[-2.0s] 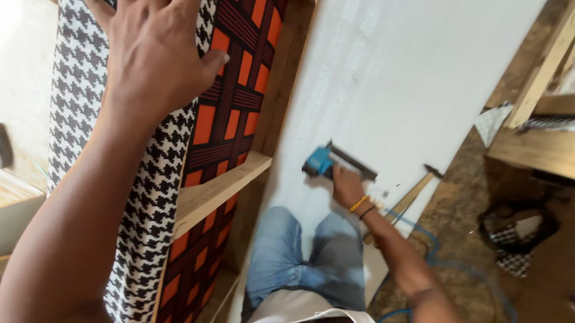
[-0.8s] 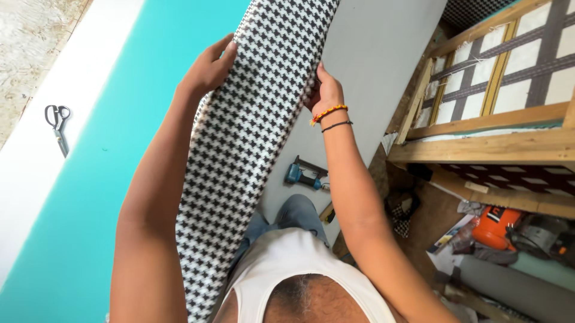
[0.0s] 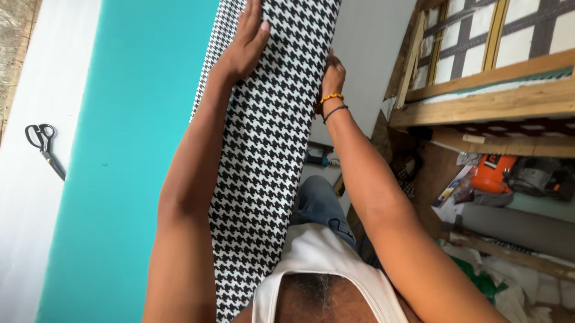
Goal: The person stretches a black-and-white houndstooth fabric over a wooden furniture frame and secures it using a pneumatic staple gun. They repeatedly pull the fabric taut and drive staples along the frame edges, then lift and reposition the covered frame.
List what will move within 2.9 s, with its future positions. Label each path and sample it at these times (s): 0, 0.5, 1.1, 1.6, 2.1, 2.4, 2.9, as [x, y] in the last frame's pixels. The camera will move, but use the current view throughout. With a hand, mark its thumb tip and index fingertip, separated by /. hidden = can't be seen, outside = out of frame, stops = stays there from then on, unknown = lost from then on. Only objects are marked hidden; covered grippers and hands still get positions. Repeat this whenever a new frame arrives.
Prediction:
blue pneumatic staple gun: [320, 156] [320, 156] [320, 156] [320, 156] [320, 156] [315, 154] [307, 158]
black-and-white houndstooth fabric: [268, 144] [273, 141] [267, 147] [265, 149] [251, 146] [273, 133] [295, 124]
left hand: [269, 18]/outside [306, 23]/outside [323, 69]/[328, 52] [303, 62]/[297, 26] [293, 74]/[300, 46] [282, 86]/[291, 56] [282, 92]/[288, 45]
right hand: [333, 31]/[314, 44] [332, 33]/[316, 38] [307, 44]/[305, 41] [315, 43]/[296, 51] [288, 74]/[277, 79] [306, 157]/[310, 148] [310, 158]/[310, 154]

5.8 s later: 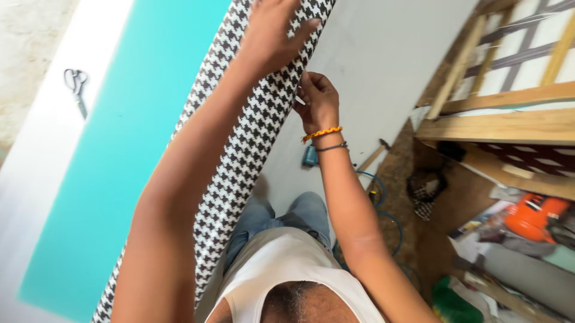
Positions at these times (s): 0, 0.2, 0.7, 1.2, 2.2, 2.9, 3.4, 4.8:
blue pneumatic staple gun: [310, 155] [310, 155] [310, 155] [310, 155] [310, 155] [329, 151] [323, 152] [296, 116]
black-and-white houndstooth fabric: [252, 144] [241, 140] [247, 133] [241, 135] [226, 112] [224, 97] [228, 113] [211, 121]
left hand: [303, 21]/outside [246, 19]/outside [237, 18]/outside [247, 9]/outside [302, 71]/[313, 40] [277, 85]/[296, 56] [258, 92]/[283, 38] [258, 87]/[291, 32]
right hand: [305, 74]/[301, 76] [316, 69]/[310, 69] [328, 37]/[310, 50] [324, 41]/[308, 58] [304, 55]/[292, 46] [319, 161]/[323, 151] [317, 160]/[320, 154] [289, 132]/[290, 122]

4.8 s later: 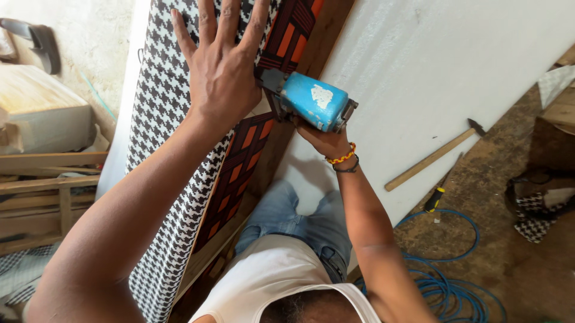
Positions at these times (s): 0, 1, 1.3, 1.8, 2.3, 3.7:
blue pneumatic staple gun: [307, 100] hidden hidden hidden hidden [327, 181]
black-and-white houndstooth fabric: [166, 126] [197, 107] [202, 145] [214, 181] [221, 182] [248, 176]
left hand: [237, 73]/outside [225, 185]/[227, 118] [222, 183]/[233, 121] [231, 175]/[235, 113] [236, 161]/[237, 103] [254, 130]/[252, 76]
right hand: [297, 121]/[299, 109] [318, 167]/[321, 156] [339, 153]/[344, 146] [300, 75]/[292, 55] [306, 45]/[314, 15] [298, 75]/[289, 72]

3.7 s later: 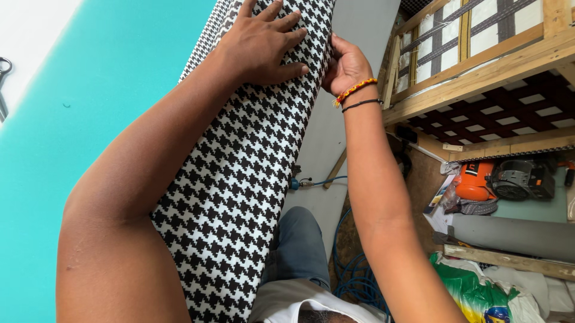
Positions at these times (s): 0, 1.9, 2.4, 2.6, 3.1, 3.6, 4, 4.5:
blue pneumatic staple gun: [295, 181] [295, 181] [295, 181] [295, 181] [295, 181] [295, 181] [294, 175] [281, 164]
black-and-white houndstooth fabric: [252, 153] [236, 148] [219, 133] [219, 125] [216, 136] [218, 133] [235, 129] [242, 136]
right hand: [334, 31]/[324, 32] [324, 24]/[325, 11] [318, 29]/[320, 16] [314, 30]/[318, 16] [302, 36]/[305, 22] [290, 38]/[294, 24] [272, 175]/[275, 167] [275, 175]/[273, 165]

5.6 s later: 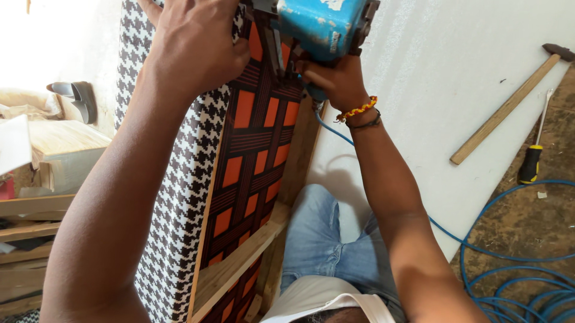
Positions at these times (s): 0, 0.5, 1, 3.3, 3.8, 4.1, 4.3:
blue pneumatic staple gun: [316, 29] [314, 49] [371, 152] [382, 163] stops
black-and-white houndstooth fabric: [184, 170] [185, 167] [194, 153] [230, 184] [209, 198] [194, 209] [183, 217]
left hand: [238, 44]/outside [240, 49]/[235, 2] outside unknown
right hand: [305, 69]/[304, 65] [307, 82]/[311, 61] [366, 159]/[361, 149] [267, 19]/outside unknown

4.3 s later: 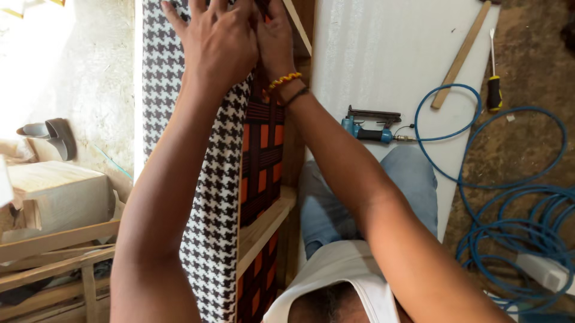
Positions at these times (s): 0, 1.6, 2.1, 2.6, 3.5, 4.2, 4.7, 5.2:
blue pneumatic staple gun: [370, 126] [307, 37] [336, 66] [441, 125] [393, 137] [376, 158] [379, 156] [399, 151]
black-and-white houndstooth fabric: [211, 170] [209, 172] hidden hidden [198, 296] [225, 277] [216, 279] [217, 249]
left hand: [244, 14]/outside [233, 49]/[232, 40] unknown
right hand: outside [301, 72]/[298, 60] [349, 82]/[352, 58] [452, 144]/[455, 119] [392, 148]/[394, 128] [369, 177]/[373, 166] [374, 170]/[379, 164] [392, 158]/[397, 155]

